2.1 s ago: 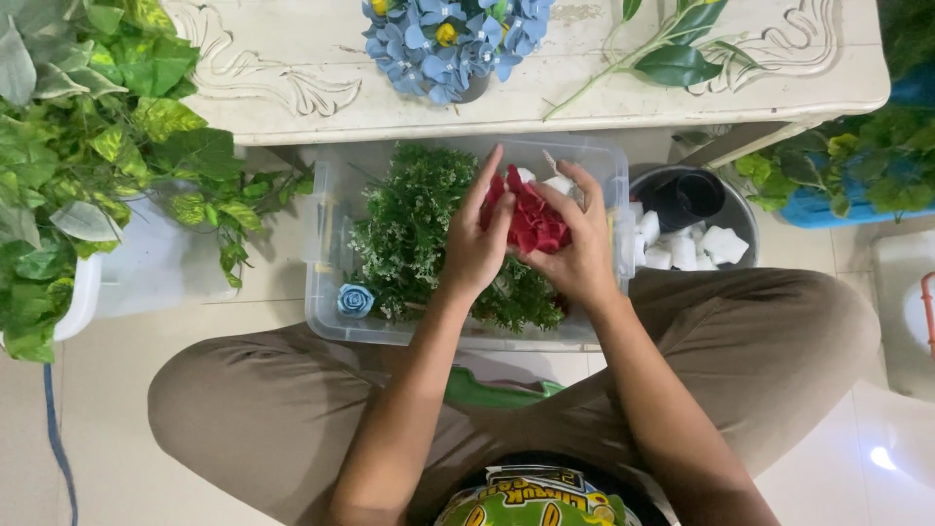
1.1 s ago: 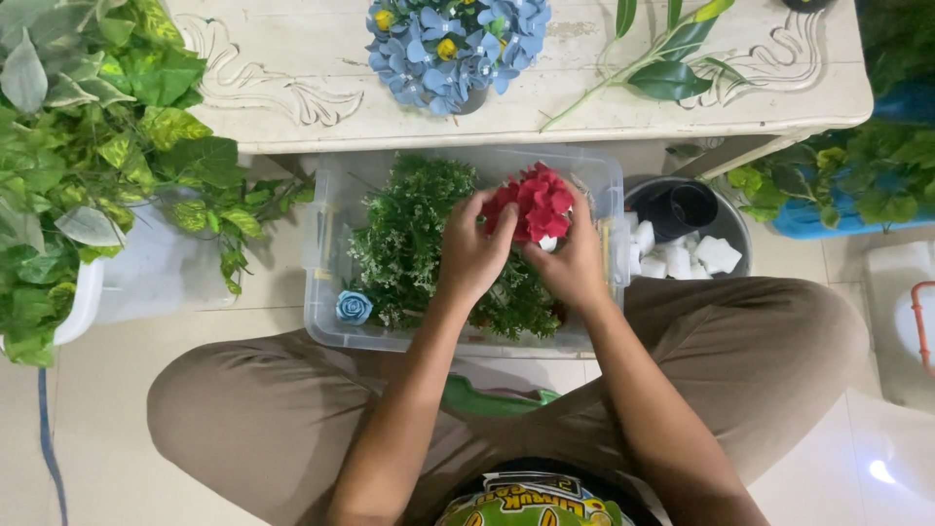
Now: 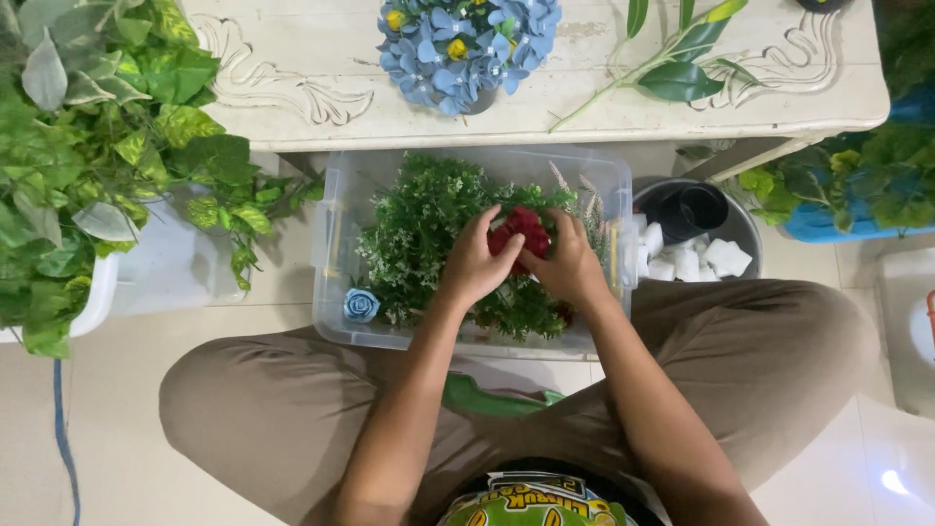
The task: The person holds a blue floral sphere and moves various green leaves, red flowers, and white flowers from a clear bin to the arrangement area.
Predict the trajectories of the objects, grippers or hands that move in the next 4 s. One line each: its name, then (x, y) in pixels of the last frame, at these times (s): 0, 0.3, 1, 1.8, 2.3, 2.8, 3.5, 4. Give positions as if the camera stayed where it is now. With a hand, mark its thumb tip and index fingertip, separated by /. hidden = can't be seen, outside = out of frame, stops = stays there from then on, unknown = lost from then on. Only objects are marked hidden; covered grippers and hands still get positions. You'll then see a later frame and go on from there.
red artificial flower: (522, 235) (524, 232) (500, 225) (476, 191) (480, 197) (436, 195) (478, 204) (483, 207)
white artificial lily: (538, 268) (534, 277) (514, 244) (503, 200) (512, 202) (550, 194) (548, 189) (545, 198)
left hand: (524, 237)/(500, 208) (553, 222)/(528, 182) (498, 240)/(495, 225) (489, 198)/(480, 188) (495, 207)/(485, 200) (443, 199)/(435, 196) (488, 200)/(489, 192) (476, 219)/(478, 197)
right hand: (518, 256)/(546, 213) (551, 213)/(576, 172) (546, 200)/(560, 166) (506, 212)/(514, 191) (523, 213)/(528, 197) (560, 200)/(566, 189) (562, 203)/(562, 180) (560, 205)/(560, 188)

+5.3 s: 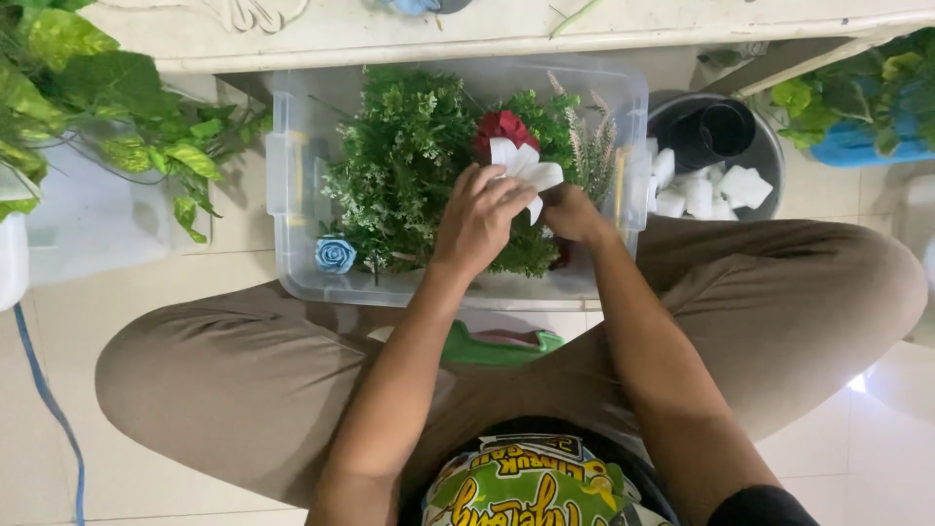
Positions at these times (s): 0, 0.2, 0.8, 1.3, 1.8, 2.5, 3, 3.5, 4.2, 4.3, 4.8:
white artificial lily: (523, 172) (521, 173) (510, 163) (507, 165) (501, 160) (500, 162) (500, 161) (501, 166) (502, 174) (501, 176) (511, 183)
left hand: (506, 202)/(532, 196) (527, 219)/(533, 197) (514, 232)/(524, 172) (497, 235)/(517, 175) (476, 201)/(516, 169) (489, 204)/(514, 171) (488, 207)/(514, 171) (489, 218)/(516, 175) (499, 237)/(516, 183) (505, 219)/(520, 188) (508, 222)/(514, 192)
right hand: (542, 212)/(538, 209) (545, 204)/(532, 201) (504, 280)/(499, 265) (523, 257)/(537, 262) (518, 269)/(523, 266) (538, 251)/(547, 249) (527, 265)/(539, 261) (498, 283)/(512, 277) (530, 279)/(531, 273) (531, 281)/(534, 279) (575, 232)/(582, 225)

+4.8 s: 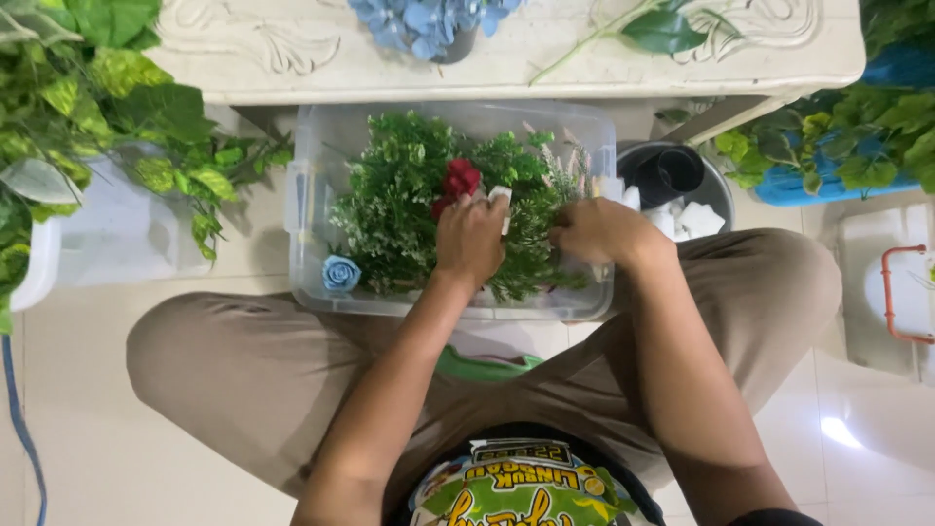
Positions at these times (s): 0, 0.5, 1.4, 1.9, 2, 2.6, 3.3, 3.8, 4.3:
white artificial lily: (498, 202) (504, 232) (476, 187) (461, 176) (455, 170) (461, 173) (474, 184) (471, 169) (468, 169)
thin stem wire: hidden hidden (525, 186) (530, 154) (531, 156) (492, 181) (501, 179) (510, 173) (513, 162)
left hand: (495, 237)/(500, 209) (504, 283)/(526, 221) (482, 211)/(478, 158) (460, 196)/(466, 162) (451, 191)/(451, 124) (481, 180)/(480, 184) (498, 192)/(498, 194) (494, 173)/(504, 176) (497, 164)/(504, 161)
right hand: (554, 236)/(560, 234) (555, 203)/(554, 201) (526, 208)/(515, 182) (526, 180)/(518, 157) (528, 178)/(521, 153) (500, 197)/(494, 184) (508, 181)/(510, 171) (525, 175)/(517, 174) (526, 168)/(534, 154)

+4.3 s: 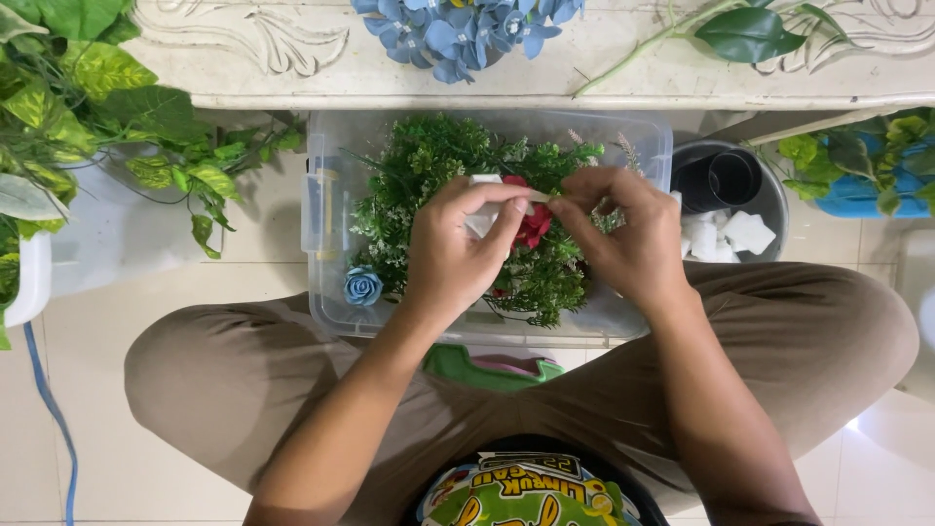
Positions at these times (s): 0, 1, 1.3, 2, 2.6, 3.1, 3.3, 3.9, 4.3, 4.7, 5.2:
white artificial lily: (486, 205) (492, 209) (503, 211) (509, 208) (527, 274) (509, 204) (513, 214) (525, 242) (525, 257) (514, 277) (516, 279)
thin stem wire: (541, 197) (534, 203) (539, 190) (538, 194) (540, 216) (549, 198) (550, 185) (537, 190) (534, 194) (536, 197) (548, 192)
left hand: (521, 202)/(530, 196) (520, 205)/(520, 199) (522, 203)/(525, 195) (513, 198)/(526, 199) (530, 223)/(542, 230) (526, 210)/(528, 204) (520, 204)/(530, 201) (520, 201)/(532, 195) (521, 197)/(535, 201) (527, 201)/(542, 207) (541, 197)/(541, 204)
right hand: (556, 203)/(567, 188) (536, 213)/(545, 213) (550, 198)/(537, 203) (535, 206)/(539, 193) (531, 226)/(534, 213) (561, 201)/(565, 201) (556, 196)/(555, 195) (540, 196)/(545, 188) (526, 204)/(533, 193) (530, 208)/(533, 194) (544, 199)/(548, 191)

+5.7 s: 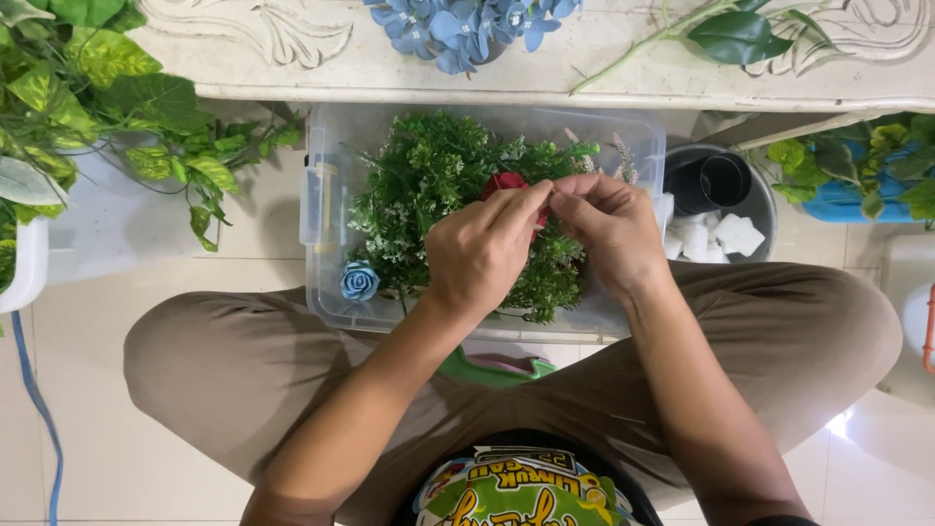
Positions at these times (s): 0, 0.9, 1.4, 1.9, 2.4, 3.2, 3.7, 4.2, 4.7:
white artificial lily: (526, 276) (545, 265) (541, 272) (545, 270) (538, 277) (537, 265) (515, 269) (532, 269) (545, 264)
left hand: (526, 201)/(552, 176) (542, 193)/(551, 184) (545, 195)/(550, 191) (546, 201)/(558, 195) (547, 206)/(558, 202) (544, 195)/(545, 193) (530, 182)/(536, 180) (530, 189)/(539, 190) (531, 193)/(545, 197)
right hand: (549, 202)/(551, 195) (554, 193)/(557, 186) (577, 182)/(567, 179) (563, 189)/(557, 184) (561, 185)/(559, 185) (552, 177)/(557, 184) (540, 189)/(545, 186) (551, 187)/(547, 186) (557, 185)/(542, 209)

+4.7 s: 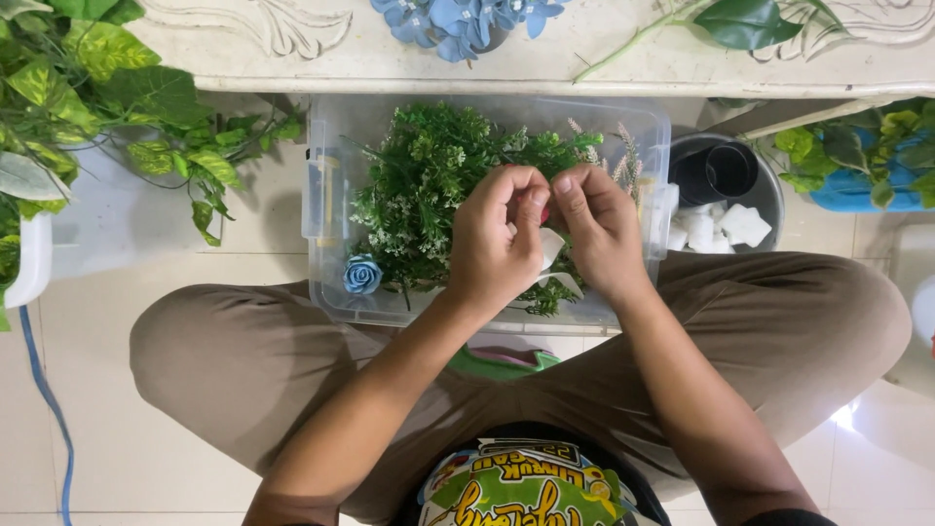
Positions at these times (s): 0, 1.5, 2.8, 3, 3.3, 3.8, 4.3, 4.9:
white artificial lily: (549, 260) (504, 269) (530, 279) (530, 284) (517, 287) (531, 275) (528, 278) (508, 277)
thin stem wire: hidden (528, 187) (550, 185) (547, 181) (547, 188) (536, 189) (535, 179) (528, 179)
left hand: (535, 188)/(549, 192) (517, 180)/(525, 201) (537, 200)/(545, 214) (537, 202)/(543, 222) (538, 187)/(551, 208) (530, 195)/(537, 196) (527, 183)/(535, 191) (523, 177)/(525, 184)
right hand: (562, 180)/(546, 204) (536, 194)/(533, 190) (553, 195)/(549, 206) (551, 191)/(546, 203) (555, 183)/(551, 190) (537, 192)/(544, 189) (541, 181)/(539, 184) (537, 189)/(534, 178)

